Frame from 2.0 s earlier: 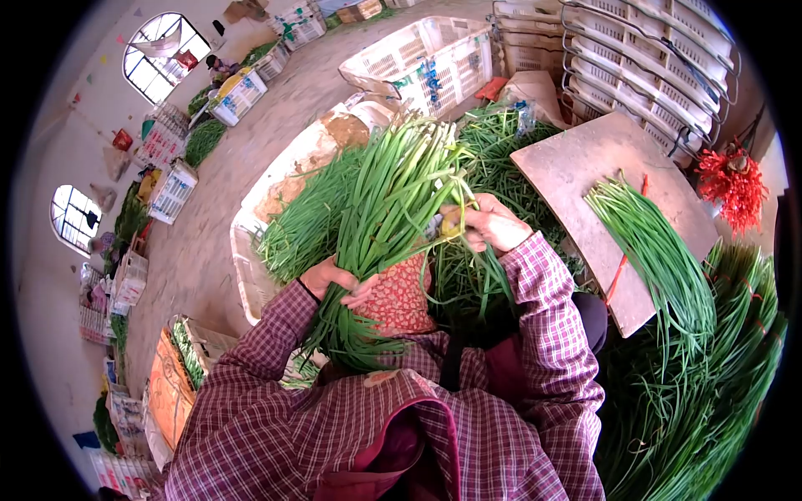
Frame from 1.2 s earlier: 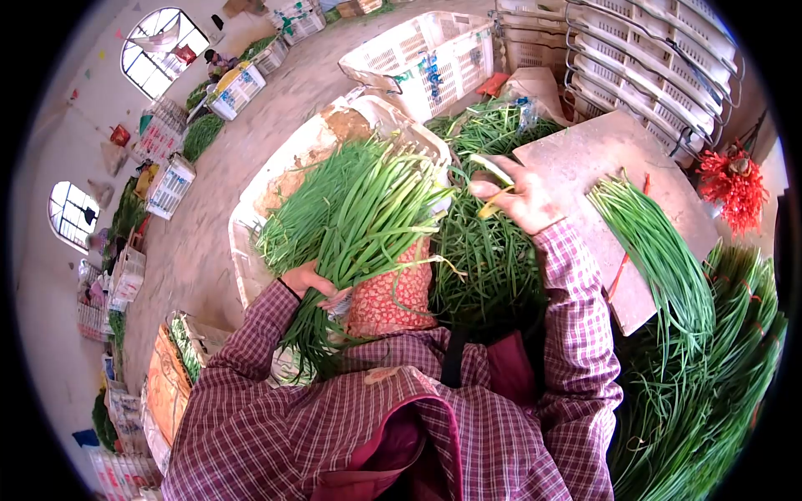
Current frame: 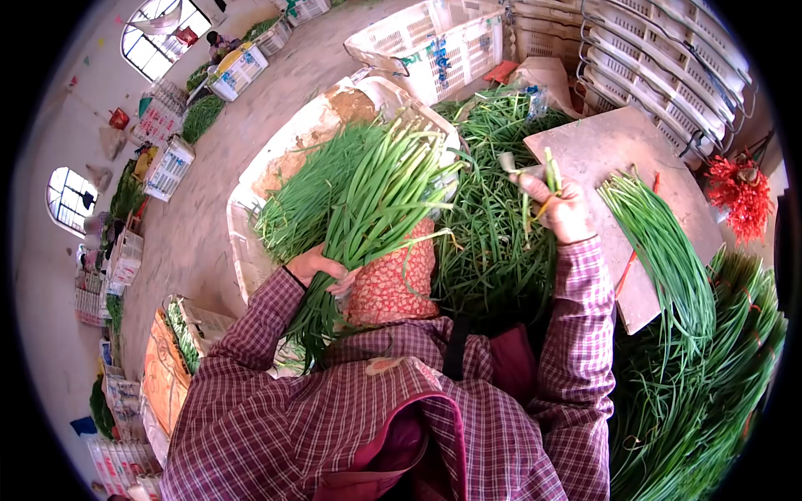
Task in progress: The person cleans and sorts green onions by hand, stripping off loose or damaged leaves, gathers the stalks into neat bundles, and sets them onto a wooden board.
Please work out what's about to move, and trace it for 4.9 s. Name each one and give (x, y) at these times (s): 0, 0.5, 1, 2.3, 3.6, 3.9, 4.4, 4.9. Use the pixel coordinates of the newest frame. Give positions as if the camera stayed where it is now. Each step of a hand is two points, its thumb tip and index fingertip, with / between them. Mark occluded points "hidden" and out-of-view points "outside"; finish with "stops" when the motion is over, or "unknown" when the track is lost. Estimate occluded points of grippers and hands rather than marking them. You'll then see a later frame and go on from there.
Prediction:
bunch of green onions: (373, 213) (373, 204) (358, 200) (411, 217) (401, 232) (404, 234) (392, 226) (402, 225)
left hand: (341, 277)/(362, 264) (351, 263)/(372, 255) (348, 257)/(362, 248) (398, 278)/(421, 267) (383, 292)/(392, 235) (386, 294)/(396, 236) (373, 285)/(379, 240) (390, 286)/(389, 226)
right hand: (517, 181)/(509, 177) (423, 241)/(419, 228) (496, 215)/(496, 195) (516, 156)/(505, 146) (460, 205)/(462, 188) (465, 192)/(470, 180) (601, 166)/(607, 165) (447, 194)/(466, 183)

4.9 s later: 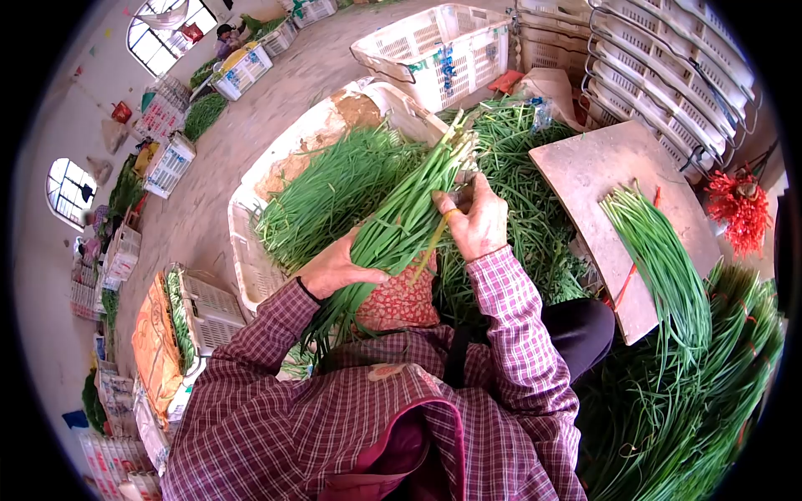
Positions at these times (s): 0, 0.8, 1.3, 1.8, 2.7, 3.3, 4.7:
bunch of green onions: (399, 225) (385, 230) (399, 219) (390, 222) (396, 227) (399, 220) (418, 240)
left hand: (383, 284)/(386, 226) (362, 279)/(367, 236) (363, 267)/(360, 229) (350, 263)/(349, 226) (358, 258)/(364, 221) (384, 267)/(388, 232) (392, 294)/(406, 256)
right hand: (441, 197)/(460, 187) (598, 175)/(601, 171) (476, 194)/(495, 156) (570, 189)/(570, 181) (567, 184)/(565, 180) (520, 242)/(520, 231) (480, 208)/(478, 198)

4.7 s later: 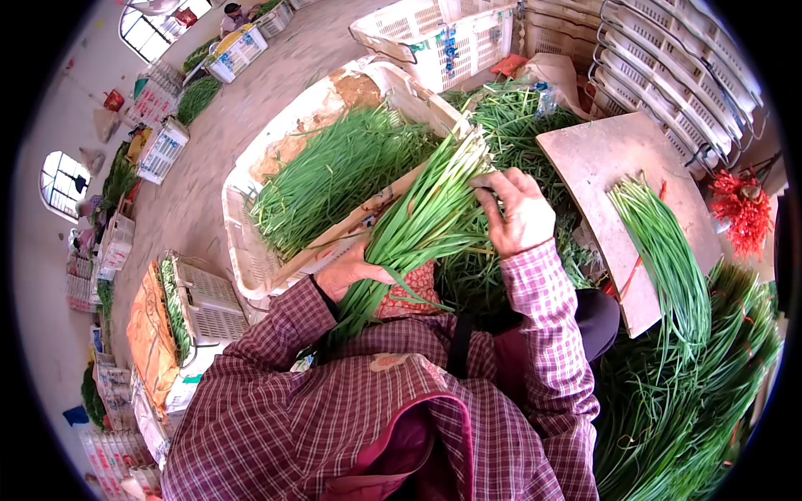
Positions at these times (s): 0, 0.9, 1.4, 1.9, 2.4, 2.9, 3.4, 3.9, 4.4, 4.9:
bunch of green onions: (417, 225) (415, 234) (409, 228) (407, 237) (404, 237) (403, 237) (401, 224) (419, 234) (423, 242) (422, 244)
left hand: (390, 281)/(405, 241) (391, 286)/(409, 256) (380, 281)/(394, 252) (384, 286)/(401, 253) (379, 289)/(396, 250) (380, 291)/(397, 257) (377, 277)/(389, 251) (385, 291)/(398, 264) stops
right hand: (483, 195)/(481, 184) (452, 184)/(460, 179) (572, 160)/(558, 157) (442, 205)/(442, 185) (441, 201)/(451, 180) (438, 202)/(445, 188) (417, 280)/(419, 274) (476, 183)/(482, 175) (473, 184)/(491, 171) (524, 177)/(532, 164)

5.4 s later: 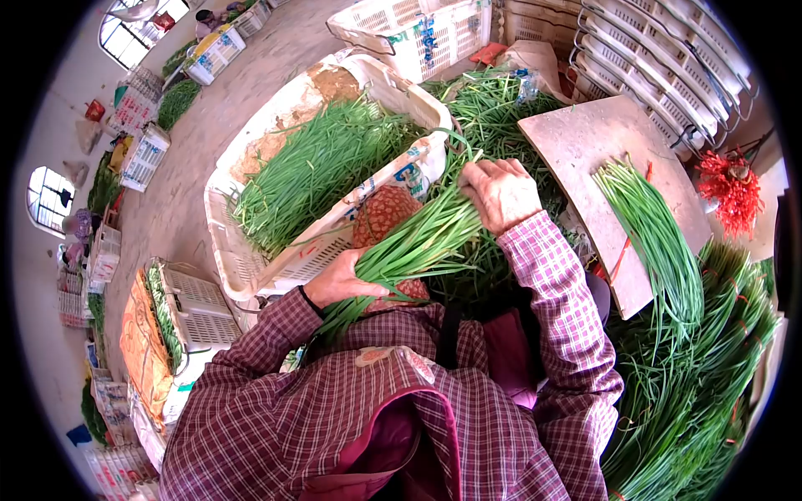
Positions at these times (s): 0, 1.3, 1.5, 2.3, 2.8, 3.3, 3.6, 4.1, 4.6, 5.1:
bunch of green onions: (416, 244) (383, 215) (383, 215) (383, 205) (378, 204) (376, 199) (374, 199) (380, 202) (378, 200) (353, 200)
left hand: (387, 294)/(397, 258) (386, 265)/(390, 237) (388, 264)/(392, 237) (375, 264)/(385, 230) (367, 264)/(378, 226) (356, 253)/(368, 222) (357, 257)/(371, 228) (358, 267)/(374, 241) (350, 265)/(370, 239) (326, 269)/(346, 250)
right hand: (468, 188)/(471, 179) (412, 195)/(424, 185) (416, 188)/(426, 181) (383, 296)/(382, 290) (422, 195)/(431, 189) (446, 196)/(437, 201) (587, 165)/(566, 161) (441, 159)/(451, 170) (470, 148)/(475, 160) (617, 151)/(638, 141)

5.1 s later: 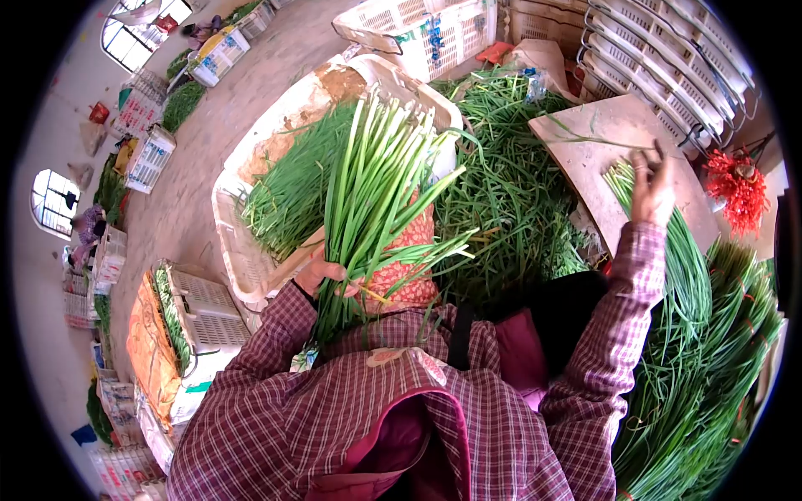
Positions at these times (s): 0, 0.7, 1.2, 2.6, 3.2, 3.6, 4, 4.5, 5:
bunch of green onions: (370, 203) (368, 200) (343, 191) (356, 187) (373, 201) (377, 201) (372, 204) (379, 209) (379, 206)
thin green onion leaf: (589, 138) (574, 156) stops
left hand: (343, 275)/(363, 254) (343, 275)/(365, 259) (320, 259)/(345, 252) (329, 267)/(361, 259) (330, 285)/(368, 268) (331, 286)/(369, 266) (330, 289)/(362, 268) (340, 289)/(363, 274) (346, 283)/(365, 263)
right hand: (634, 153)/(652, 143) (491, 213)/(474, 212) (549, 189)/(534, 179) (458, 196)/(433, 207) (484, 160)/(482, 141) (456, 178)/(456, 158) (564, 142)/(568, 133) (463, 178)/(467, 159) (491, 177)/(488, 144)

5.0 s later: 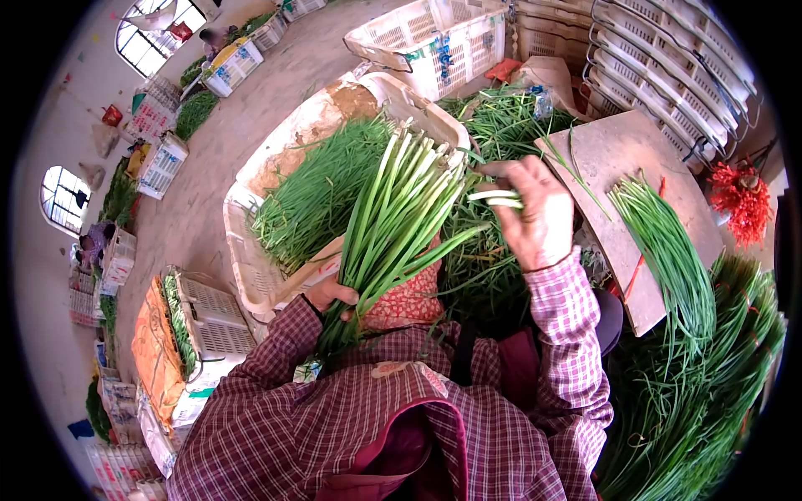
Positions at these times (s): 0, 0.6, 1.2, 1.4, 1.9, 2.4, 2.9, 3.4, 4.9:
bunch of green onions: (388, 225) (383, 228) (389, 232) (389, 231) (395, 233) (396, 236) (395, 233) (357, 226) (492, 272)
left hand: (354, 300)/(374, 280) (351, 301)/(371, 280) (356, 303)/(380, 279) (357, 303)/(379, 280) (360, 304)/(382, 277) (360, 300)/(382, 272) (366, 287)/(390, 275) (329, 291)/(349, 274) (464, 362)/(490, 328)
right hand: (496, 200)/(493, 169) (589, 179)/(592, 163) (461, 223)/(465, 203) (463, 227)/(464, 201) (443, 234)/(456, 209) (443, 240)/(460, 225) (466, 198)/(459, 184) (580, 183)/(583, 176) (522, 212)/(483, 201)

